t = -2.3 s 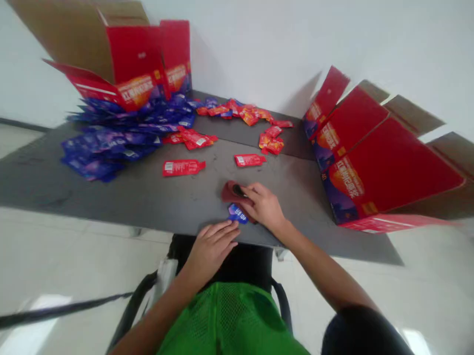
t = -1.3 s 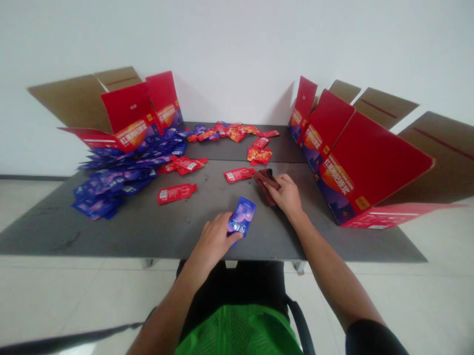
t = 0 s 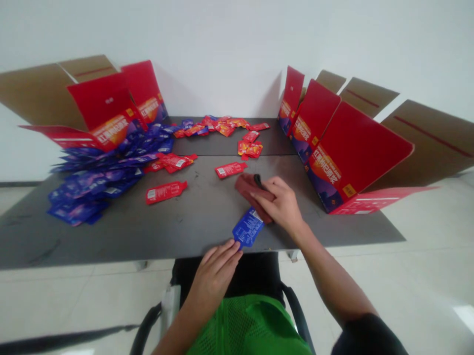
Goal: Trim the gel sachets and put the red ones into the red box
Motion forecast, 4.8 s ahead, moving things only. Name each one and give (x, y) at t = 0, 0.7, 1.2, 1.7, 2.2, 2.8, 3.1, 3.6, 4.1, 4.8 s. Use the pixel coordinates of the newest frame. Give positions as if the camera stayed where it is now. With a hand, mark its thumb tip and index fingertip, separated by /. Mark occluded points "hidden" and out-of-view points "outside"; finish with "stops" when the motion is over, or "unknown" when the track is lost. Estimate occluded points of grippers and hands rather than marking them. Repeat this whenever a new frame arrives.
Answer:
folded reddish-brown cloth: (252, 193) (225, 228) (242, 204) (261, 195) (254, 200) (276, 186) (279, 185) (280, 187) stops
blue gel sachet: (248, 228) (255, 212) (244, 232) (249, 225) (247, 226) (253, 222) (253, 221) (196, 199) (74, 191) (87, 183)
left hand: (235, 263)/(245, 252) (235, 259)/(244, 251) (236, 259)/(244, 252) (236, 258)/(244, 252) (237, 258)/(243, 252) (253, 233)/(240, 214) (255, 230)/(244, 216) (186, 199)/(199, 208) (79, 181)/(96, 189) (104, 176)/(102, 182)
right hand: (255, 193)/(253, 186) (238, 232)/(229, 219) (249, 210)/(244, 198) (263, 196)/(262, 187) (256, 203)/(255, 194) (278, 184)/(280, 176) (280, 185)/(283, 177) (280, 185)/(284, 179) (278, 189)/(281, 183) (278, 187)/(282, 184)

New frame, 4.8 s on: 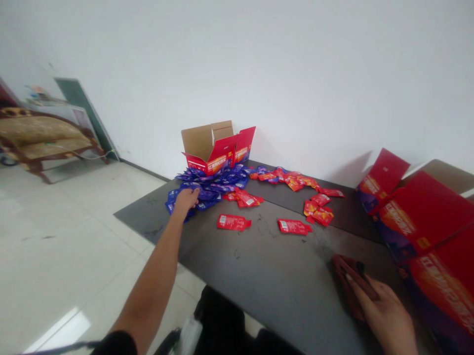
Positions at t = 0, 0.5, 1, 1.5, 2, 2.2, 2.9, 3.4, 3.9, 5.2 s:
folded reddish-brown cloth: (350, 282) (349, 282) (348, 284) (334, 277) (280, 246) (282, 245) (279, 243) (284, 239) (311, 230) (318, 245)
blue gel sachet: hidden hidden hidden hidden hidden hidden (270, 170) (285, 175) (319, 265) (289, 289)
left hand: (201, 193)/(198, 196) (205, 193)/(201, 195) (205, 196)/(200, 199) (277, 235)/(263, 244) (293, 202)/(289, 202) (286, 191)/(284, 186) (278, 182)/(275, 179) (286, 173)/(284, 175) (323, 237)/(318, 247) (273, 334)/(280, 319)
right hand: (353, 281)/(356, 277) (352, 281)/(356, 279) (351, 281)/(355, 278) (341, 281)/(339, 267) (286, 254)/(283, 242) (286, 250)/(283, 241) (285, 254)/(281, 237) (289, 246)/(286, 233) (314, 242)/(307, 236) (322, 246)/(319, 235)

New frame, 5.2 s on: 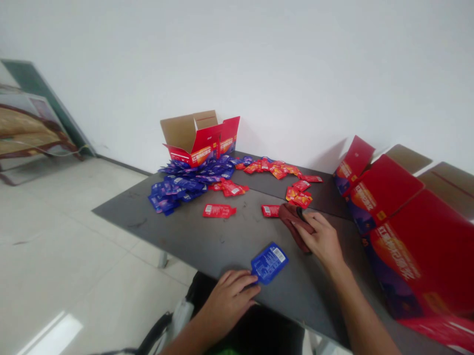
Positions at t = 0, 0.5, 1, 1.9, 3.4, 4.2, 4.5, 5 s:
folded reddish-brown cloth: (294, 224) (275, 233) (274, 236) (260, 248) (300, 229) (306, 235) (308, 235) (300, 236)
blue gel sachet: (269, 263) (267, 263) (266, 265) (260, 269) (267, 263) (269, 256) (274, 260) (272, 266)
left hand: (254, 301)/(260, 289) (255, 301)/(260, 289) (254, 302)/(260, 290) (253, 300)/(259, 289) (255, 298)/(261, 287) (262, 266)/(264, 255) (261, 272)/(268, 271) (253, 305)/(258, 284)
right hand: (297, 224)/(296, 215) (278, 237)/(276, 229) (276, 242)/(275, 232) (264, 251)/(261, 240) (303, 231)/(305, 222) (309, 234)/(308, 227) (310, 234)/(309, 227) (303, 236)/(301, 228)

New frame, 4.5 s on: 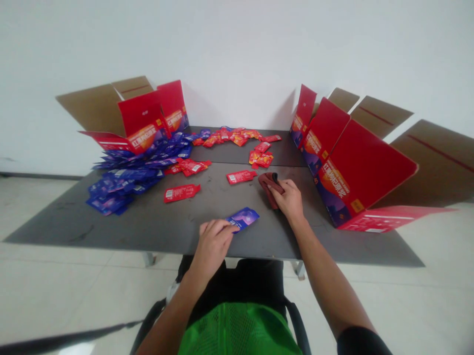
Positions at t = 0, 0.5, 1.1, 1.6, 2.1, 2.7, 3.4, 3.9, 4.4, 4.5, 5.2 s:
folded reddish-brown cloth: (270, 188) (261, 190) (241, 198) (251, 195) (248, 199) (241, 204) (267, 187) stops
blue gel sachet: (242, 219) (242, 224) (238, 225) (240, 223) (239, 223) (237, 226) (244, 219) (241, 213) (129, 186) (120, 184) (110, 169)
left hand: (232, 233)/(239, 229) (231, 261)/(232, 243) (230, 257)/(233, 243) (229, 257)/(233, 244) (230, 257)/(233, 244) (229, 258)/(234, 244) (245, 234)/(234, 213) (238, 221)/(235, 231) (127, 186)/(137, 189) (116, 182)/(127, 186) (115, 157)/(126, 160)
right hand: (271, 186)/(271, 181) (263, 190)/(262, 183) (244, 201)/(242, 192) (252, 198)/(252, 190) (251, 201)/(251, 193) (246, 208)/(243, 198) (269, 186)/(271, 180) (268, 187)/(271, 180) (268, 186)/(272, 182) (268, 187)/(272, 183) (268, 188)/(271, 187)

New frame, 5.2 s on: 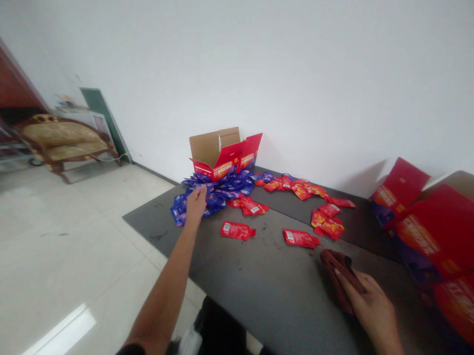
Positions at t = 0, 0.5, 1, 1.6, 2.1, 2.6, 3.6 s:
folded reddish-brown cloth: (338, 277) (335, 279) (333, 280) (333, 280) (333, 282) (333, 282) (325, 279)
left hand: (206, 186)/(210, 188) (220, 193)/(222, 197) (222, 192)/(224, 194) (218, 192)/(221, 193) (226, 194)/(224, 194) (243, 216)/(243, 213) (274, 270)/(269, 289)
right hand: (339, 275)/(341, 272) (337, 275)/(338, 272) (335, 276)/(336, 274) (335, 276)/(335, 274) (335, 277)/(335, 273) (337, 278)/(336, 273) (328, 276)/(325, 266)

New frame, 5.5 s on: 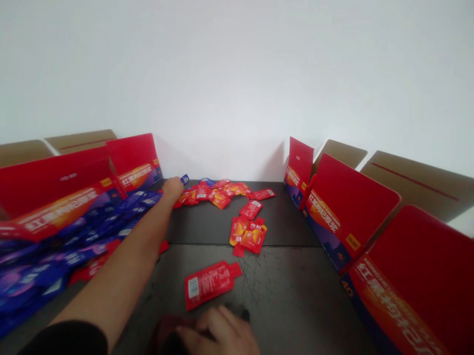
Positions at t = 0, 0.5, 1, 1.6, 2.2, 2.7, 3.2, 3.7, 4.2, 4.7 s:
folded reddish-brown cloth: hidden (195, 342) (217, 319) (233, 322) (218, 353) outside outside outside outside outside
blue gel sachet: (183, 180) (190, 182) outside outside outside outside outside outside outside outside
left hand: (188, 183)/(182, 182) (191, 182)/(198, 178) outside outside unknown

